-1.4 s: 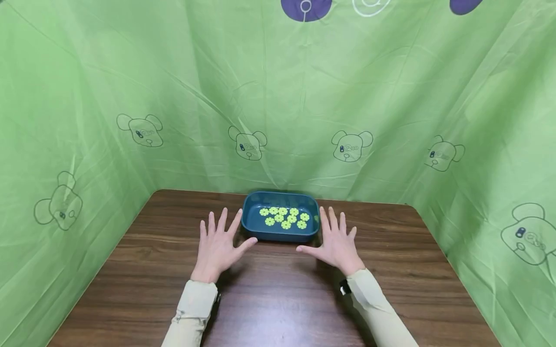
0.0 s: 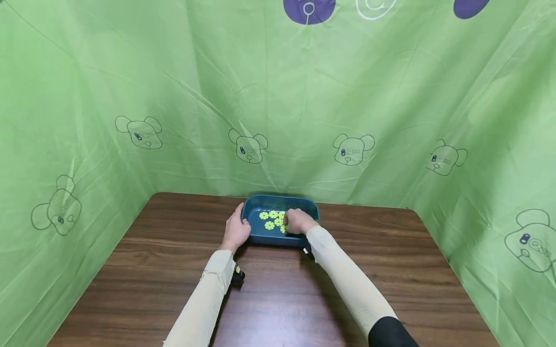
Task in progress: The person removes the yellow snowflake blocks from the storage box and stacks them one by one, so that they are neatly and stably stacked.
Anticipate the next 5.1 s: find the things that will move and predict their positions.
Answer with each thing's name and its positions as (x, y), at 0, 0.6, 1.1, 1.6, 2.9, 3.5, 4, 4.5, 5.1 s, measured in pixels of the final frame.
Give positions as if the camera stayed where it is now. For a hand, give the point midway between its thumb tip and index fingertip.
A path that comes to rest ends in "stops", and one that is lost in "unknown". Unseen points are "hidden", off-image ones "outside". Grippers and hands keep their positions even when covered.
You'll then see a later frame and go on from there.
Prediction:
yellow snowflake block: (283, 229) (284, 228) (308, 205) (345, 226) (340, 231) stops
right hand: (286, 231) (284, 231) (307, 209) (344, 224) (340, 233) (317, 204) (271, 220) (267, 229) (267, 229)

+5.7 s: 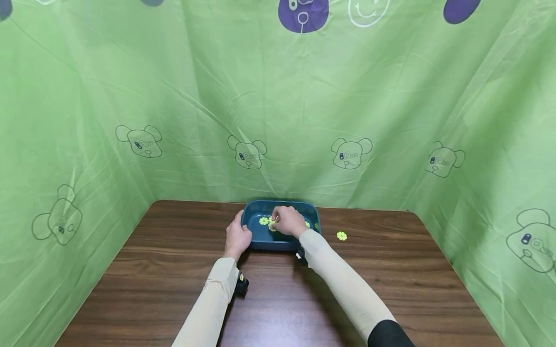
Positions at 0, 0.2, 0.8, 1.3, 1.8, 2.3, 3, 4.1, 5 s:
yellow snowflake block: (273, 227) (279, 215) (333, 207) (343, 232) stops
right hand: (270, 226) (277, 218) (332, 205) (343, 229) (341, 232) (343, 233) (343, 233) (343, 234) (296, 210)

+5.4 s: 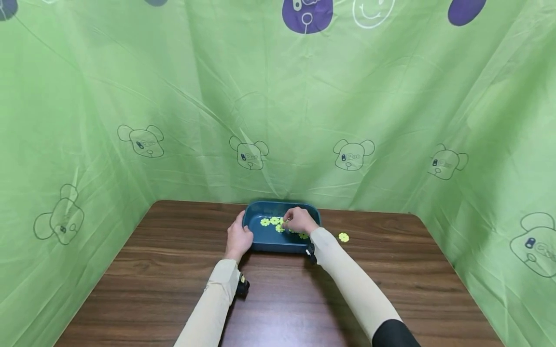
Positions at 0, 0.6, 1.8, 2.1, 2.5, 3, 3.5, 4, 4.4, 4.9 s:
yellow snowflake block: (280, 228) (279, 228) (279, 228) (279, 228) (279, 228) (285, 227) (312, 212) (338, 223) (343, 231) (344, 235)
right hand: (282, 225) (276, 230) (276, 230) (276, 231) (276, 231) (282, 227) (309, 212) (336, 221) (343, 229) (346, 232)

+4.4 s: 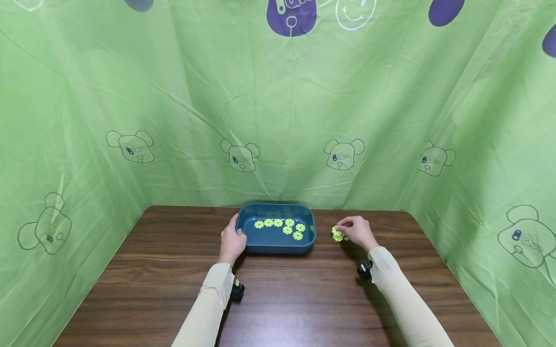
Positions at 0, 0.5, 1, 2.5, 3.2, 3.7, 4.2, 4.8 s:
right hand: (336, 229) (339, 231) (340, 234) (341, 237) (341, 236) (314, 212) (279, 216) (275, 225)

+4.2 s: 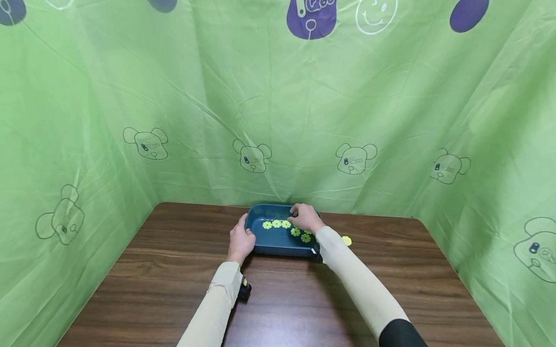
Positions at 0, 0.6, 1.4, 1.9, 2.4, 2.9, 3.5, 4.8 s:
yellow snowflake block: (286, 225) (285, 225) (286, 229) (285, 228) (288, 225) (321, 213) (345, 231) (346, 239)
right hand: (288, 217) (284, 226) (286, 233) (285, 231) (289, 226) (321, 212) (347, 228) (347, 239)

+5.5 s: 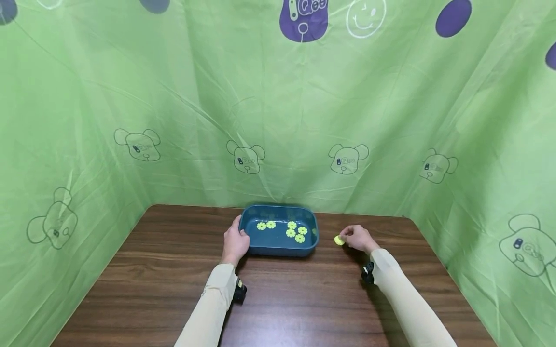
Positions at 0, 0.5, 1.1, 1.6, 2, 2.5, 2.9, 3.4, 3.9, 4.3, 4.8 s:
yellow snowflake block: (271, 225) (271, 225) (271, 225) (271, 225) (271, 225) (271, 226) (272, 226) (273, 225) (273, 227) (283, 219) (313, 215)
right hand: (341, 239) (340, 237) (307, 210) (277, 214) (269, 223) (268, 228) (271, 229) (272, 229) (274, 228) (281, 219) (313, 213)

